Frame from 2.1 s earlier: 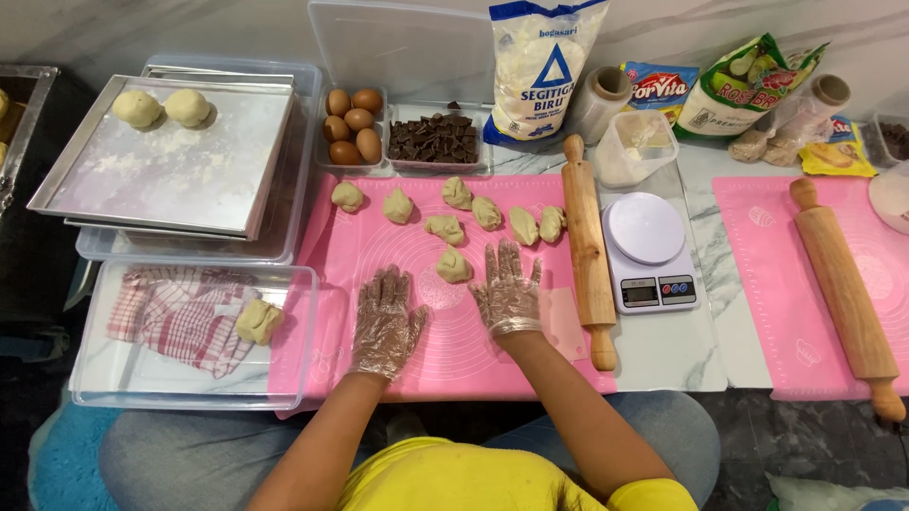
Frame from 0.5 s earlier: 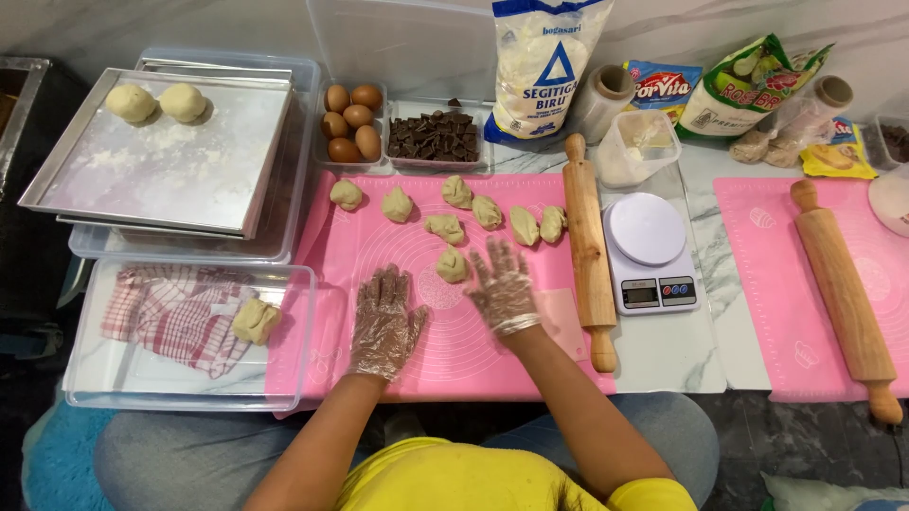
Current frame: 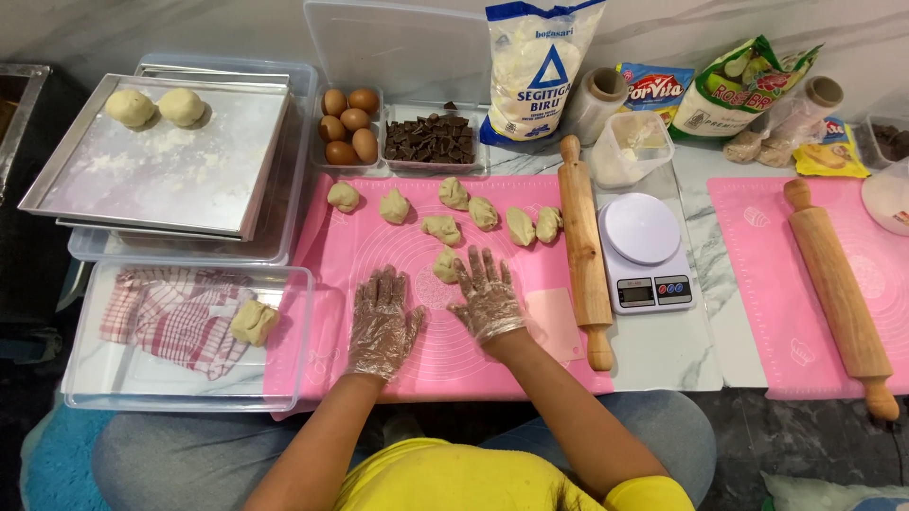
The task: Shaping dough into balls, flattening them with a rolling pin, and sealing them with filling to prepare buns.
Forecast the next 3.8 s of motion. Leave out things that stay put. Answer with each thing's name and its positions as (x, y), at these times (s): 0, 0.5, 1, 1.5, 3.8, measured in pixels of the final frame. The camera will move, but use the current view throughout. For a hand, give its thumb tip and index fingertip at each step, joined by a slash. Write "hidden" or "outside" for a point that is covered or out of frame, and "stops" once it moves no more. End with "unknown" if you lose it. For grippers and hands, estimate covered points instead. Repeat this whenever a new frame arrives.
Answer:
right hand: (449, 304)/(459, 257) (474, 302)/(479, 282) (466, 290)/(476, 250) (457, 304)/(465, 258) (463, 301)/(466, 262)

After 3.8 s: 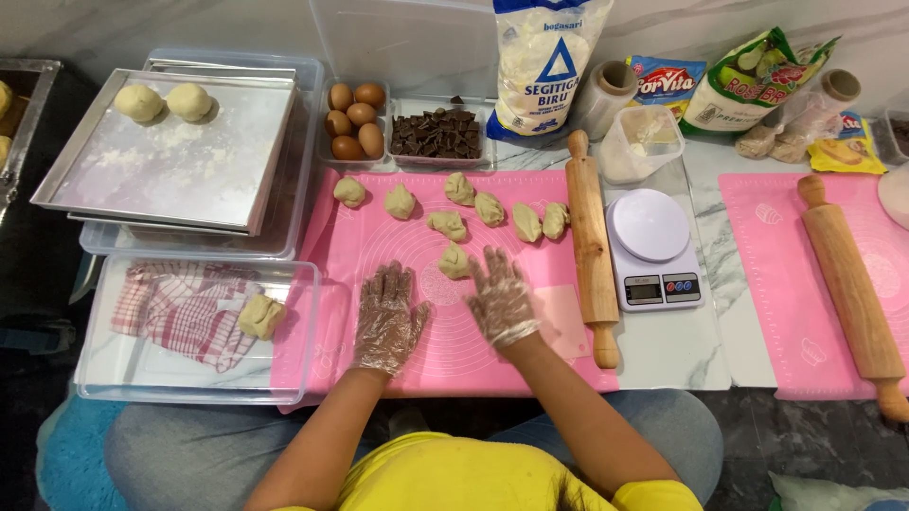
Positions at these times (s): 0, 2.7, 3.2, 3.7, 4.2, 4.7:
right hand: (467, 299)/(471, 259) (478, 292)/(485, 249) (468, 300)/(487, 255) (481, 294)/(480, 264) (454, 312)/(465, 267) (472, 304)/(481, 261)

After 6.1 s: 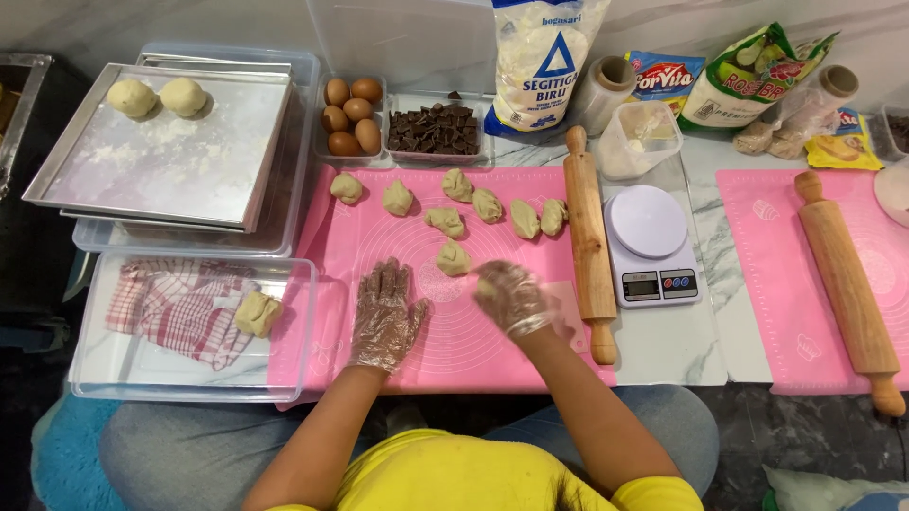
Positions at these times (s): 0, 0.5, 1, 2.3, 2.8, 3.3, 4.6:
right hand: (471, 303)/(469, 276) (471, 281)/(478, 258) (465, 283)/(477, 243) (451, 299)/(456, 251) (465, 297)/(470, 257) (476, 278)/(469, 260) (480, 286)/(477, 257)

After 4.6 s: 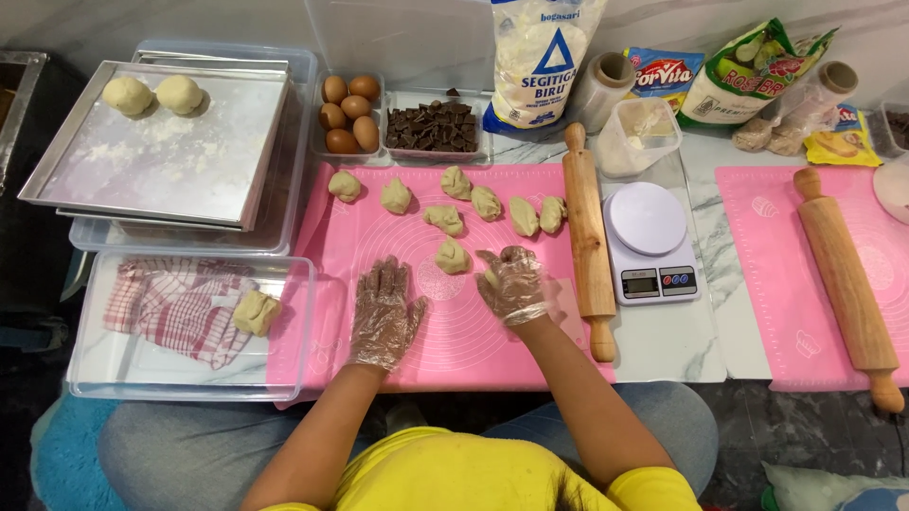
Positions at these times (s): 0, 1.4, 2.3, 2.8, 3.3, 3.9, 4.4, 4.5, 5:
right hand: (481, 284)/(479, 255) (469, 289)/(473, 269) (483, 306)/(483, 283) (467, 289)/(474, 245) (519, 253)/(512, 229) (478, 300)/(469, 268) (462, 288)/(469, 251) (448, 306)/(442, 264) (437, 318)/(441, 269)

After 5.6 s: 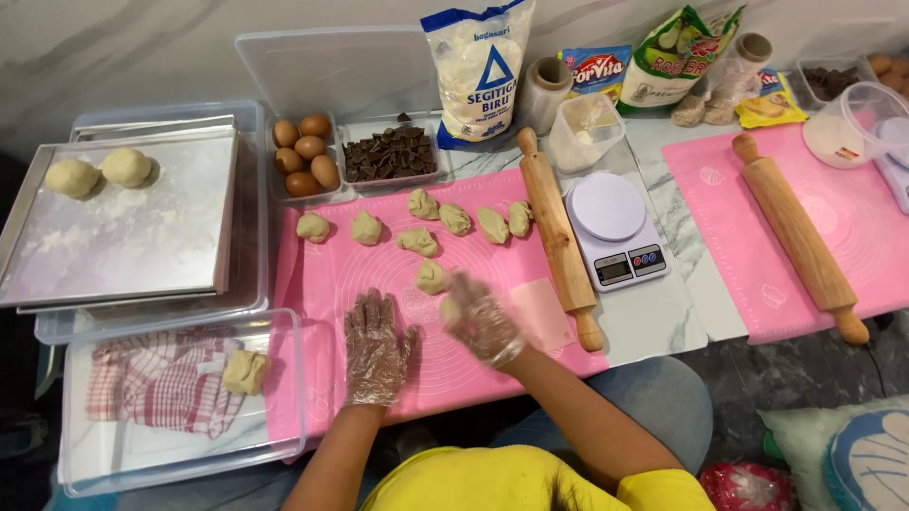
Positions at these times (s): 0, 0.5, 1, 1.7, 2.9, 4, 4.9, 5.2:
pale dough ball: (453, 309) (454, 311) (458, 313) (436, 338) stops
wooden rolling pin: (558, 236) (552, 231) (553, 226) (441, 300) (445, 312) (446, 318) stops
left hand: (421, 327)/(391, 295) (434, 334)/(418, 303) (474, 324)/(466, 299) (425, 323)/(415, 313) (429, 284)/(412, 296) (437, 289)/(414, 290) (418, 304)/(409, 311) (433, 306)/(416, 308)
right hand: (447, 320)/(450, 274) (543, 283)/(573, 240) (553, 287)/(580, 235) (501, 329)/(489, 286) (483, 347)/(490, 295) (454, 333)/(479, 325) (473, 365)/(498, 327) (473, 360)/(496, 320)

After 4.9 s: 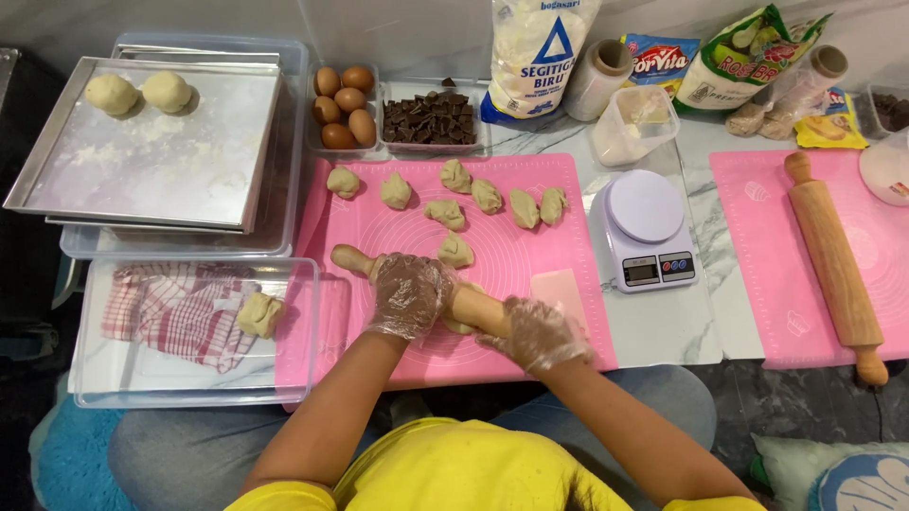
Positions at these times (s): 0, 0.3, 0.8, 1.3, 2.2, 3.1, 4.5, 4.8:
wooden rolling pin: (457, 302) (458, 300) (457, 312) (455, 314) (443, 339) (451, 295) (445, 334) (447, 328)
left hand: (437, 277)/(427, 283) (452, 281)/(434, 281) (439, 282)/(427, 288) (445, 290)/(432, 296) (446, 319)/(435, 307) (471, 249)/(460, 211) (431, 313)/(426, 270) (438, 305)/(432, 265)
right hand: (482, 346)/(512, 313) (482, 341)/(511, 306) (472, 352)/(504, 321) (462, 354)/(492, 326) (459, 363)/(485, 334) (481, 304)/(496, 262) (427, 405)/(453, 332) (437, 384)/(459, 318)

